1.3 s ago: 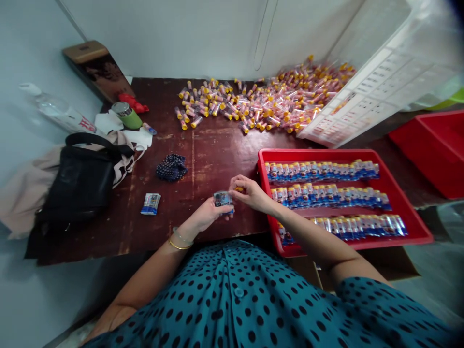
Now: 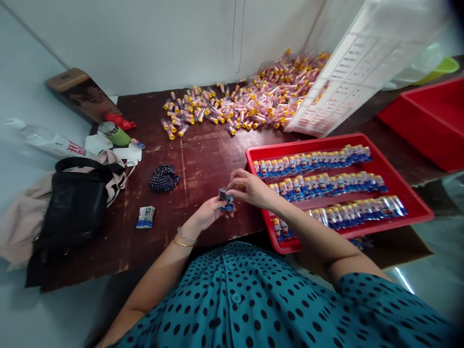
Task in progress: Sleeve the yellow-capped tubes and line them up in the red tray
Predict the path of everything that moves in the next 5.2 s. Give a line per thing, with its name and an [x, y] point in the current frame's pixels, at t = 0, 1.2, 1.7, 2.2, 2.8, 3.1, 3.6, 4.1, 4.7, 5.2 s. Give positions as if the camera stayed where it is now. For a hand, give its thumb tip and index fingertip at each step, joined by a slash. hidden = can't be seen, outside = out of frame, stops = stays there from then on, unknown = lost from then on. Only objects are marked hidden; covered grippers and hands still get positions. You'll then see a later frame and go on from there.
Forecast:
stack of blue printed sleeves: [225, 199] [208, 204] [207, 205] [204, 206] [201, 204] [210, 203] [216, 201] [223, 203] [232, 206] [238, 209]
yellow-capped pink tube: hidden [234, 187] [231, 184] [232, 190] [230, 183] [228, 192] [229, 197] [238, 202] [351, 162] [373, 172]
yellow-capped pink tube: hidden hidden hidden hidden hidden [242, 181] [246, 192] [255, 197] hidden hidden
blue printed sleeve: hidden [223, 200] [223, 204] [219, 204] [219, 202] [223, 203] [228, 207] [235, 211] [347, 171] [370, 179]
left hand: [231, 202]/[233, 202] [222, 204]/[218, 205] [221, 208]/[219, 208] [216, 208]/[215, 208] [218, 209]/[211, 207] [223, 207]/[222, 206] [229, 204]/[230, 201] [237, 207]/[238, 205] [244, 206]/[242, 205] [249, 209]/[247, 208]
right hand: [228, 193]/[228, 192] [231, 187]/[229, 189] [234, 177]/[231, 176] [233, 184]/[231, 186] [236, 177]/[233, 175] [232, 187]/[230, 182] [232, 199]/[231, 192] [241, 201]/[239, 198] [346, 156]/[346, 152] [366, 164]/[364, 161]

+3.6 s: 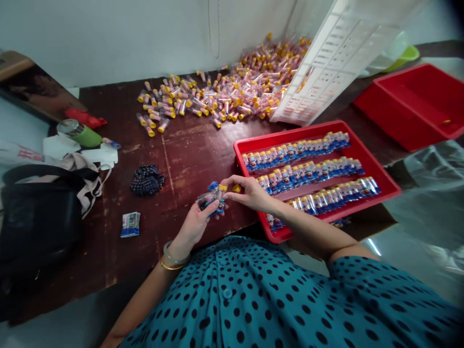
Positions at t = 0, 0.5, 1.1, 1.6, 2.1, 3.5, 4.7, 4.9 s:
stack of blue printed sleeves: [207, 201] [215, 202] [224, 204] [230, 206] [221, 197] [211, 201] [224, 202] [224, 202]
yellow-capped pink tube: [220, 195] [230, 199] [334, 150] [353, 158] hidden hidden hidden hidden
yellow-capped pink tube: [237, 189] [247, 192] hidden hidden [252, 195] [248, 174] [237, 202] [237, 204]
blue printed sleeve: [220, 206] [228, 209] [331, 158] [351, 164] hidden hidden hidden hidden
blue printed sleeve: hidden hidden hidden hidden hidden [224, 199] [234, 213] [236, 213]
left hand: [221, 202]/[222, 199] [230, 205]/[230, 202] [236, 202]/[234, 202] [241, 205]/[239, 203] [239, 195]/[234, 193] [228, 203]/[221, 203] [237, 204]/[238, 197] [239, 205]/[240, 196]
right hand: [223, 197]/[222, 190] [233, 198]/[231, 195] [330, 144]/[329, 140] [347, 151]/[345, 148] [245, 194]/[241, 191] [244, 171]/[240, 172] [237, 208]/[239, 199] [240, 206]/[240, 200]

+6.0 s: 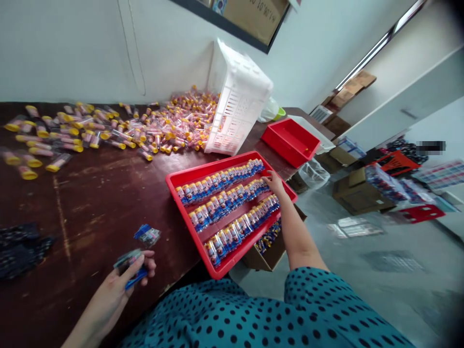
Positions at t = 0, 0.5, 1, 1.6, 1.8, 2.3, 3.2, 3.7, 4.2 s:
stack of blue printed sleeves: [131, 267] [106, 274] [36, 334] [42, 291] [79, 283] [90, 290] [120, 283] [132, 274] [134, 268]
yellow-capped pink tube: hidden hidden [35, 168] [78, 267] [109, 261] [129, 244] [152, 251] [151, 259] [156, 261]
blue printed sleeve: hidden hidden hidden hidden [103, 275] [125, 270] [150, 271] [150, 277] [153, 275]
left hand: [148, 258]/[151, 253] [125, 266]/[131, 262] [51, 314]/[76, 306] [75, 273]/[81, 271] [104, 270]/[108, 266] [125, 278]/[117, 279] [151, 278]/[142, 277] [151, 268]/[156, 258] [156, 262]/[158, 253]
right hand: [265, 174]/[268, 172] [144, 226]/[142, 225] [42, 172]/[30, 172] [82, 256]/[84, 258] [100, 261]/[111, 260] [133, 233]/[134, 225] [154, 232]/[158, 226] [151, 259]/[155, 250] [156, 263]/[156, 253]

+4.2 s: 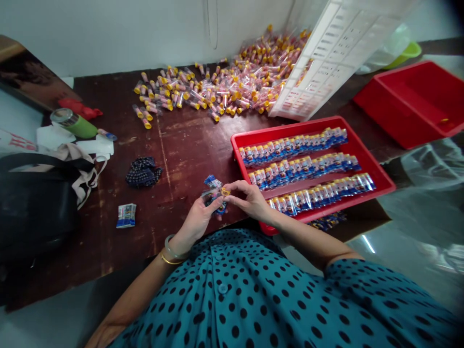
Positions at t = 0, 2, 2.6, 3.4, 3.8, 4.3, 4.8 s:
stack of blue printed sleeves: [210, 197] hidden [170, 202] [195, 197] [202, 198] [199, 202] [213, 196]
yellow-capped pink tube: hidden hidden [195, 161] [269, 162] [257, 186] [253, 157] [242, 201]
yellow-capped pink tube: hidden hidden [196, 168] [205, 166] stops
blue printed sleeve: hidden hidden hidden [206, 193] [214, 194] [210, 198] [227, 200]
right hand: [225, 199]/[224, 193] [157, 127]/[151, 119] [196, 168]/[194, 164] [262, 151]/[259, 155] [256, 189]/[256, 188] [253, 159]/[255, 163] [234, 197]/[235, 195]

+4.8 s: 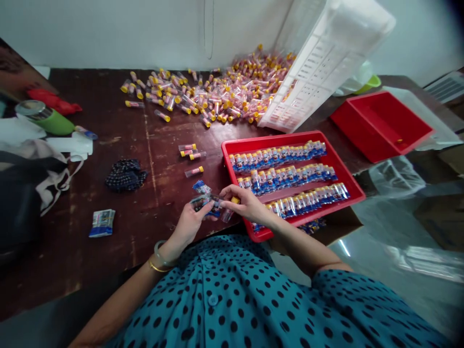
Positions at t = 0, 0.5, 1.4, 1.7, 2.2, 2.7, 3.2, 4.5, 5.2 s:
stack of blue printed sleeves: [202, 203] [195, 205] [208, 200] [210, 201] [210, 200] [199, 205] [190, 208] [181, 205] [191, 207]
yellow-capped pink tube: [231, 209] [235, 185] [223, 198] [225, 201] [265, 171] [263, 172] [252, 170] hidden hidden
yellow-capped pink tube: [194, 171] [194, 171] [194, 171] [194, 171] [194, 171] [194, 171] [194, 171] [214, 178] [214, 196]
blue printed sleeve: [216, 207] [212, 202] [221, 209] [222, 209] [265, 178] [264, 178] hidden hidden hidden
blue printed sleeve: hidden hidden hidden hidden hidden hidden hidden [200, 198] [204, 216]
left hand: [215, 203]/[215, 201] [214, 207]/[207, 207] [221, 202]/[221, 198] [224, 202]/[223, 197] [222, 197]/[223, 196] [210, 202]/[212, 204] [200, 205]/[204, 206] [199, 204]/[194, 203] [205, 215]/[198, 212]
right hand: [222, 204]/[224, 203] [239, 184]/[238, 175] [224, 196]/[223, 192] [225, 201]/[225, 196] [265, 167]/[264, 157] [261, 162]/[258, 159] [248, 169]/[241, 167] [219, 177]/[215, 172] [221, 186]/[212, 181]

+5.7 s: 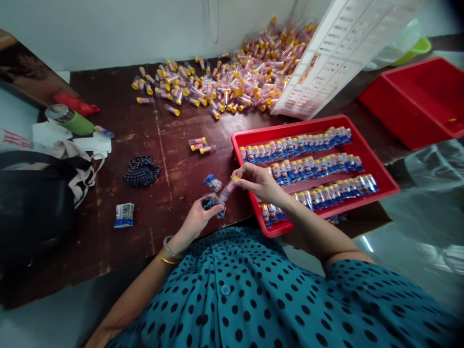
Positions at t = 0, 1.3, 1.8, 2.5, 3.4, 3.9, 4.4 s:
stack of blue printed sleeves: [210, 202] [202, 203] [206, 204] [216, 202] [217, 189] [218, 194] [219, 198]
yellow-capped pink tube: [229, 188] [230, 189] [239, 182] [238, 195] [240, 192] [370, 151] [356, 153]
blue printed sleeve: [222, 208] [220, 206] [222, 206] [231, 211] [236, 198] [367, 158] [354, 160]
left hand: [226, 206]/[220, 205] [219, 208]/[214, 207] [222, 209]/[216, 207] [231, 205]/[230, 201] [234, 190]/[229, 186] unknown
right hand: [234, 183]/[239, 182] [239, 183]/[238, 177] [246, 175]/[247, 170] [244, 189]/[246, 189] [249, 187]/[248, 182] [372, 142]/[378, 136] [360, 146]/[359, 142]

